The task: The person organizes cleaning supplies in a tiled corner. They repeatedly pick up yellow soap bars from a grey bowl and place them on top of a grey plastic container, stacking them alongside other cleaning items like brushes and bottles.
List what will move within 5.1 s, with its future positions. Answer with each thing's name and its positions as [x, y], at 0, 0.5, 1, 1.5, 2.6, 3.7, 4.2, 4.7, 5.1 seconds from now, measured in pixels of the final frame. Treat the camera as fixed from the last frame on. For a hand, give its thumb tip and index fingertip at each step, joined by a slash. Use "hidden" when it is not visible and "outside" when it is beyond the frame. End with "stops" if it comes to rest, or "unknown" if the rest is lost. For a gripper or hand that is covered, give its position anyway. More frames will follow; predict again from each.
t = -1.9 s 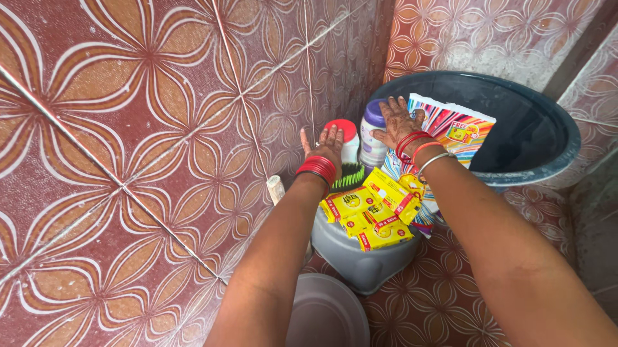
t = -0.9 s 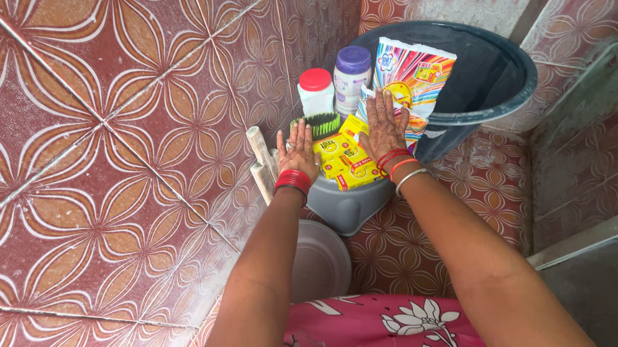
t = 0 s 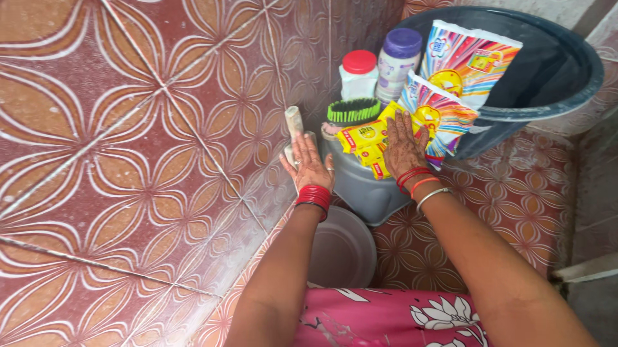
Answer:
long wooden washing paddle: [298, 135] [298, 135] [305, 148] [304, 147] [309, 147] stops
short wooden washing paddle: [291, 157] [297, 166] [299, 165] [296, 163] [303, 172] stops
left hand: [330, 157]/[304, 135] [296, 173]/[285, 154] [304, 180]/[290, 157] [304, 179]/[285, 153] [332, 182]/[314, 155] [331, 180]/[314, 153] [345, 176]/[329, 147] [366, 174]/[356, 141] [374, 177]/[366, 144]
right hand: [390, 149]/[391, 121] [321, 137]/[316, 116] [298, 128]/[303, 114] [306, 131]/[306, 109] [355, 159]/[350, 128] [386, 161]/[386, 134] [405, 167]/[407, 137] [417, 171]/[433, 138] [420, 172]/[438, 140]

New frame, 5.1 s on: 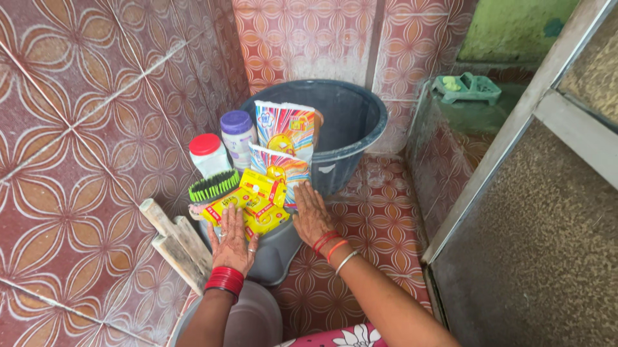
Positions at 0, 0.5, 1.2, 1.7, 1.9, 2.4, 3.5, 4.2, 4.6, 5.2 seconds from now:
left hand: [256, 235]/[237, 209] [261, 234]/[244, 206] [265, 233]/[248, 206] [266, 233]/[249, 207] [267, 233]/[250, 206] [257, 227]/[236, 202] [231, 233]/[207, 211] [230, 235]/[204, 215] stops
right hand: [294, 217]/[297, 186] [297, 215]/[301, 185] [309, 211]/[314, 180] [312, 211]/[316, 180] [310, 212]/[315, 181] [303, 214]/[305, 181] [296, 215]/[299, 182] stops

